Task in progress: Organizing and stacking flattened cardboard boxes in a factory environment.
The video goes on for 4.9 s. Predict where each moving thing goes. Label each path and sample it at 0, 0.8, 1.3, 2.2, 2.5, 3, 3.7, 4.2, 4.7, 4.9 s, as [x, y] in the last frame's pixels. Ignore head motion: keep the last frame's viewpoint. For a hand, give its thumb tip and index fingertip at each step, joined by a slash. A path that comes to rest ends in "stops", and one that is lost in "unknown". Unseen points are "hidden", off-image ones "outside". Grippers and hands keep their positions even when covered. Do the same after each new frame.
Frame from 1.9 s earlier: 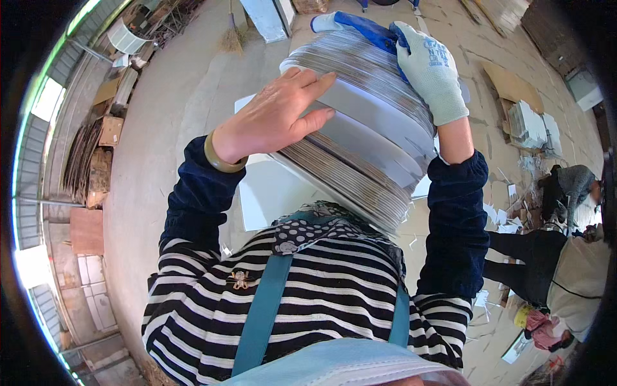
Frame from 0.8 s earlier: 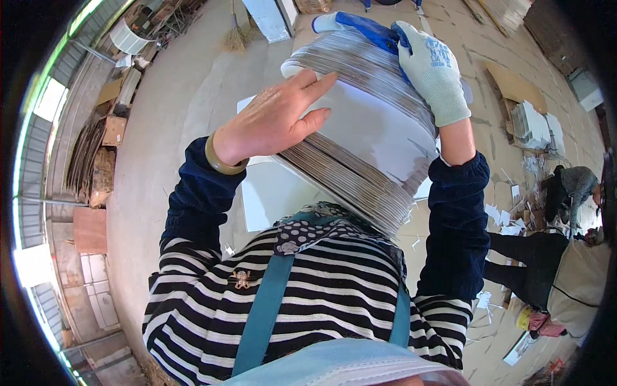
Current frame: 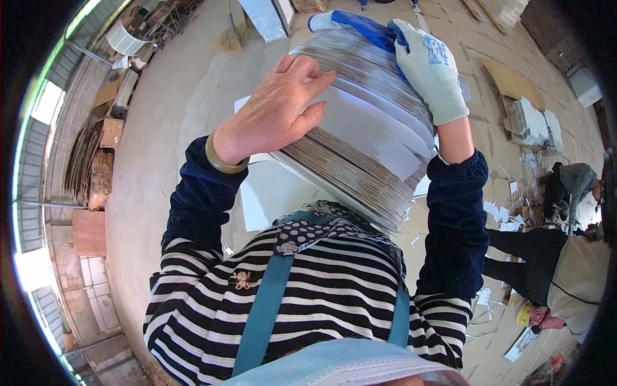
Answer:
left hand: [318, 108]/[332, 75] [314, 113]/[320, 93] [317, 108]/[335, 76] [319, 105]/[330, 75] [318, 106]/[330, 77] [317, 110]/[321, 91] [312, 105]/[330, 75] [314, 97]/[331, 70] [314, 99]/[327, 76] [317, 105]/[319, 86]

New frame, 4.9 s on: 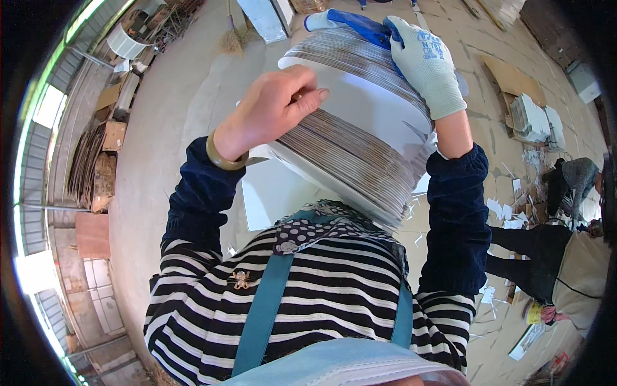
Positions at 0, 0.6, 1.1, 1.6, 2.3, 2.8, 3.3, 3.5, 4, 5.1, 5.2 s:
left hand: [315, 101]/[317, 83] [315, 94]/[329, 67] [320, 89]/[333, 63] [317, 94]/[328, 72] [334, 109]/[333, 64] [331, 110]/[329, 70] stops

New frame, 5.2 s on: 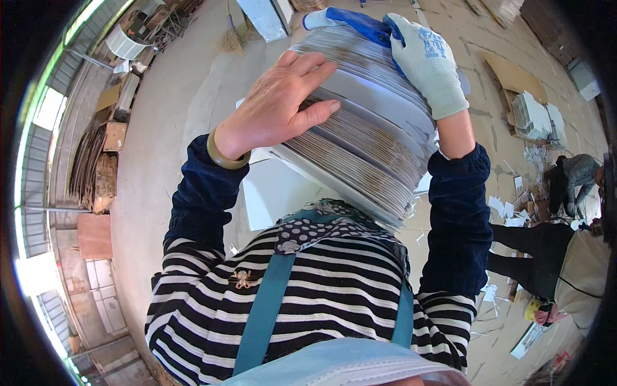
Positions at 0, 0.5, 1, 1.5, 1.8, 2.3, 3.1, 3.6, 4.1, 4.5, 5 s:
left hand: [333, 107]/[331, 68] [328, 105]/[327, 73] [317, 91]/[334, 58] [313, 95]/[330, 66] [314, 94]/[330, 59] [314, 91]/[334, 62] [320, 82]/[337, 54] [327, 84]/[338, 56] stops

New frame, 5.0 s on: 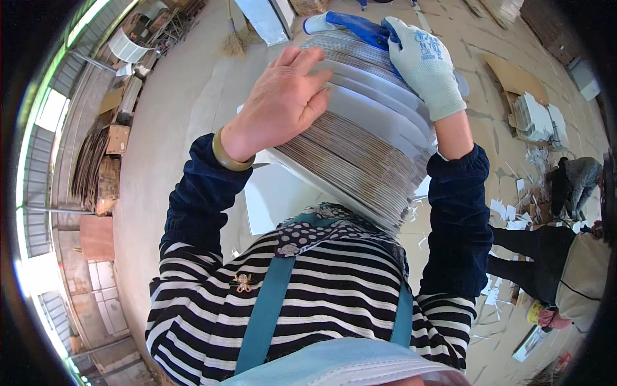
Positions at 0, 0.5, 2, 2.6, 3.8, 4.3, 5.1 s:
left hand: [325, 90]/[331, 65] [342, 101]/[333, 62] [332, 103]/[330, 62] [334, 109]/[327, 69] [336, 104]/[331, 69] [332, 98]/[332, 61] [334, 95]/[336, 64]

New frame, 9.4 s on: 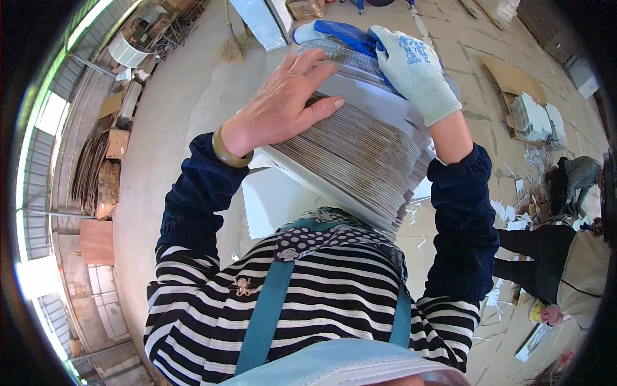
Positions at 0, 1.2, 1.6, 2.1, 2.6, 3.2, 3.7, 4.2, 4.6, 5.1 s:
left hand: [337, 103]/[333, 65] [334, 98]/[330, 62] [333, 101]/[332, 68] [337, 99]/[332, 57] [335, 99]/[333, 66] [337, 97]/[333, 63] [334, 99]/[331, 65] [326, 105]/[322, 72] [320, 87]/[328, 53] [318, 89]/[326, 63]

